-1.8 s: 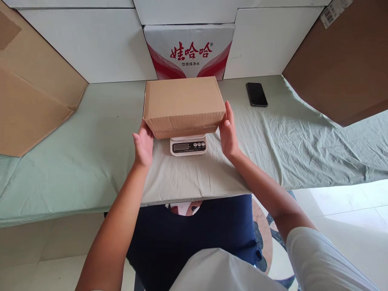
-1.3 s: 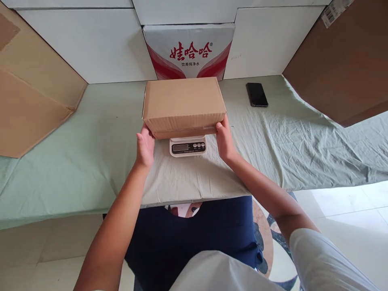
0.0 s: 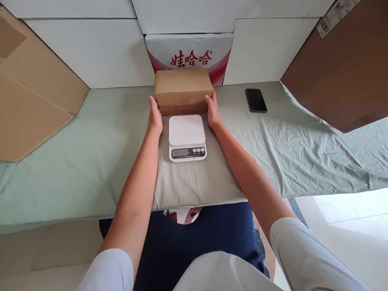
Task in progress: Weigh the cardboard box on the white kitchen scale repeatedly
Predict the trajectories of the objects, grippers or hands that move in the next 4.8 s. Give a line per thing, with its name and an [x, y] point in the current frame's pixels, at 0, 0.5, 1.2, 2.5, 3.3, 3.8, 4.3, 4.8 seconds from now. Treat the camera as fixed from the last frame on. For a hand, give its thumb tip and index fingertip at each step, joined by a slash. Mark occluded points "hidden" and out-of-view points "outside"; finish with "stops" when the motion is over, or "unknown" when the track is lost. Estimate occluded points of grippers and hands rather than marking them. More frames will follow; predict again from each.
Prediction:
small brown cardboard box: [183, 91] [182, 91] [179, 82] [184, 113] stops
left hand: [145, 91]/[162, 90] [140, 91]/[159, 91] [127, 87]/[155, 86] [123, 142]/[161, 126] [111, 130]/[135, 112] [112, 141]/[139, 114] [116, 141]/[144, 116] [115, 141]/[142, 115]
right hand: [207, 94]/[206, 83] [210, 95]/[206, 86] [206, 87]/[203, 72] [215, 131]/[212, 110] [240, 124]/[239, 106] [233, 127]/[231, 105] [230, 129]/[226, 109] [227, 129]/[225, 109]

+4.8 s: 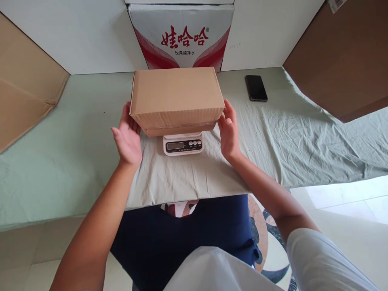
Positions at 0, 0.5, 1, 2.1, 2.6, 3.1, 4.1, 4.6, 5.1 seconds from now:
small brown cardboard box: [177, 100] [177, 100] [178, 101] [178, 74] [177, 77] [177, 77] [174, 75] [177, 100] [177, 101]
left hand: [100, 134]/[131, 104] [101, 133]/[133, 105] [117, 138]/[148, 114] [131, 74]/[153, 76] [100, 74]/[129, 72] [130, 77]/[153, 80] [91, 103]/[145, 94] [121, 129]/[148, 111] [122, 128]/[146, 109]
right hand: [226, 119]/[223, 97] [224, 119]/[221, 97] [219, 123]/[213, 98] [206, 78]/[203, 72] [229, 67]/[223, 61] [204, 80]/[195, 73] [213, 100]/[209, 75] [211, 120]/[209, 95] [210, 123]/[209, 98]

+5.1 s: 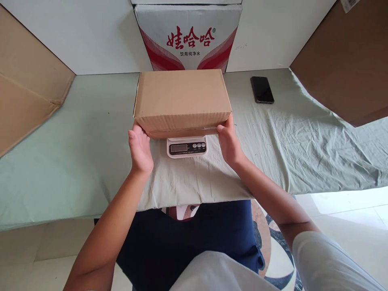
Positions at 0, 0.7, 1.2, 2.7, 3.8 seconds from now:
left hand: [127, 130]/[151, 111] [130, 130]/[151, 110] [129, 130]/[150, 113] [83, 124]/[114, 105] [122, 123]/[130, 105]
right hand: [216, 126]/[215, 100] [214, 126]/[215, 102] [215, 127]/[214, 101] [232, 113]/[232, 96] [229, 119]/[227, 99]

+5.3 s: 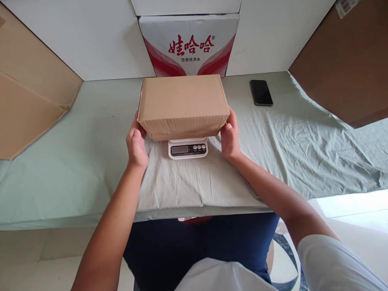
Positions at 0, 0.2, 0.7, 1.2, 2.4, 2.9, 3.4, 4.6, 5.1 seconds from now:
small brown cardboard box: [184, 106] [184, 106] [184, 106] [183, 106] [185, 81] [182, 83] stops
left hand: [137, 129]/[147, 111] [137, 128]/[146, 110] [129, 128]/[138, 108] [137, 134]/[148, 115] [148, 89]/[160, 88] [144, 84]/[154, 85] [120, 92]/[125, 87] [148, 90]/[155, 88] [154, 91]/[161, 95]
right hand: [228, 125]/[221, 105] [228, 124]/[221, 104] [229, 124]/[221, 101] [224, 128]/[217, 105] [213, 83]/[211, 76] [212, 82]/[212, 76] [241, 83]/[228, 74] [210, 85]/[214, 81] [209, 85]/[212, 79]

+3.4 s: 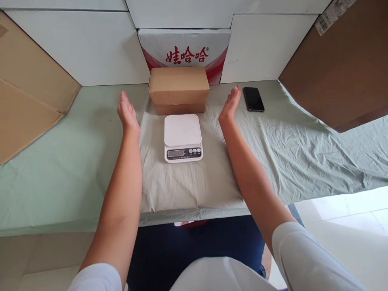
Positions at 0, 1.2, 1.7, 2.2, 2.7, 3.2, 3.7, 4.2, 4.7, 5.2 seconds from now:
small brown cardboard box: [178, 90] [179, 90] [179, 89] [179, 89] [172, 73] [176, 109] [179, 112] stops
left hand: [117, 97]/[122, 92] [145, 96]/[152, 94] [151, 96]/[158, 100] [152, 98]/[158, 101] [139, 105]/[150, 94] [142, 143]/[149, 123] [136, 143]/[150, 127] [136, 142]/[149, 125] [122, 142]/[130, 118] [115, 145]/[138, 119]
right hand: [234, 90]/[222, 81] [205, 91]/[209, 87] [203, 92]/[206, 86] [201, 94]/[198, 88] [203, 81]/[202, 65] [208, 133]/[207, 110] [208, 137]/[208, 113] [209, 135]/[209, 112] [224, 128]/[226, 101] [218, 131]/[217, 105]

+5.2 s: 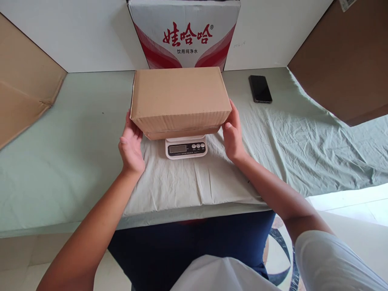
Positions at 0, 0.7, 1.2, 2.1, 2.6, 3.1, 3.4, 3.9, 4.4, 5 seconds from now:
small brown cardboard box: [181, 102] [181, 102] [181, 102] [174, 63] [176, 75] [176, 75] [176, 75] [176, 75] [175, 64] [179, 94]
left hand: [109, 142]/[135, 112] [129, 140]/[148, 120] [130, 141]/[149, 121] [92, 87]/[141, 79] [130, 74]/[151, 77] [97, 69]/[112, 61] [109, 74]/[127, 70] [130, 76]/[149, 75] [118, 56]/[145, 63] unknown
right hand: [226, 125]/[223, 95] [222, 128]/[219, 97] [220, 129]/[216, 98] [216, 82]/[214, 52] [202, 77]/[202, 66] [233, 52]/[228, 43] [231, 63]/[226, 58] [206, 78]/[198, 73] [206, 69]/[199, 56] [214, 131]/[213, 97]

